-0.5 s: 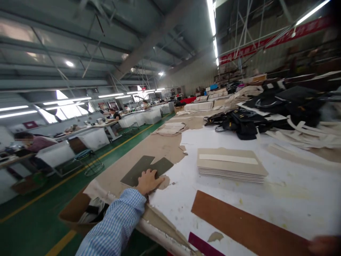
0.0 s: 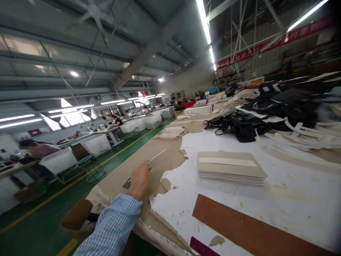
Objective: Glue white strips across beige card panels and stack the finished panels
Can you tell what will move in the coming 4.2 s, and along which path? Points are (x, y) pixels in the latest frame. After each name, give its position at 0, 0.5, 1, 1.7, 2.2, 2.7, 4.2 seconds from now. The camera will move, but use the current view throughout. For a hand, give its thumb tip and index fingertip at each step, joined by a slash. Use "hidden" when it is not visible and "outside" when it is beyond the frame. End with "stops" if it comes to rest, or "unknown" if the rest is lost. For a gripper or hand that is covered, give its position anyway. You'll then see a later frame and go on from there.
beige card panel with dark back: (153, 159) (232, 194) outside outside outside stops
left hand: (155, 166)/(152, 166) (222, 194)/(216, 184) (247, 248)/(237, 223) outside/(265, 251) outside outside outside

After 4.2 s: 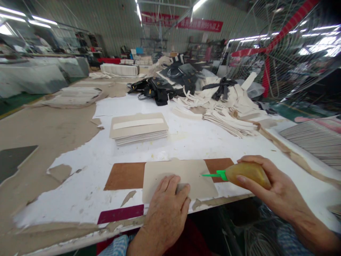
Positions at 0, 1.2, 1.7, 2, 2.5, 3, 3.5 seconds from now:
glue bottle with green nozzle: (246, 176) (238, 170) (242, 170) (223, 169) (194, 167) (186, 170) (190, 168)
left hand: (185, 199)/(189, 187) (185, 198)/(189, 187) (188, 200)/(187, 188) (193, 202)/(187, 191) (193, 203)/(187, 191) (193, 204)/(188, 193) (194, 204)/(187, 196)
right hand: (236, 175)/(241, 163) (228, 169)/(231, 159) (235, 167)/(237, 159) unknown

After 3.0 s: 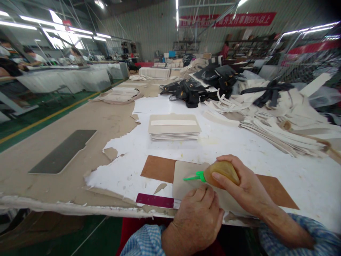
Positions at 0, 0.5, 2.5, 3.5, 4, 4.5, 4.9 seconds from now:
glue bottle with green nozzle: (221, 175) (227, 174) outside stops
white strip: hidden hidden hidden hidden (232, 132) (215, 205) (208, 183)
right hand: (215, 172)/(217, 163) (216, 171)/(220, 161) (305, 148)/(311, 149) (219, 118)/(221, 115) (240, 142)/(242, 152) (252, 215)/(250, 221) (243, 186)/(245, 190)

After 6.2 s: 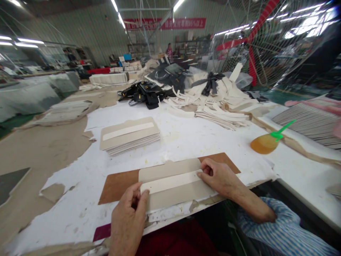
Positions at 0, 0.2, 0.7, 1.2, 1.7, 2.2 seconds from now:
left hand: (144, 191)/(141, 186) (144, 190)/(142, 186) (142, 205)/(147, 198) (141, 193)/(145, 188) stops

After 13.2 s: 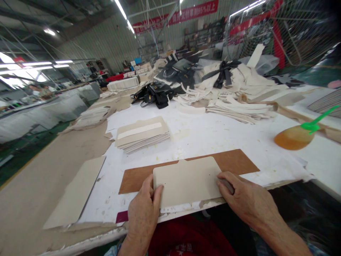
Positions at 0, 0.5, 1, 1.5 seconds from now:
left hand: (155, 187)/(151, 177) (154, 185)/(152, 176) (158, 186)/(154, 176) (203, 208)/(193, 186)
right hand: (221, 181)/(219, 181) (219, 179)/(218, 179) (222, 179)/(219, 175) (297, 141)/(326, 136)

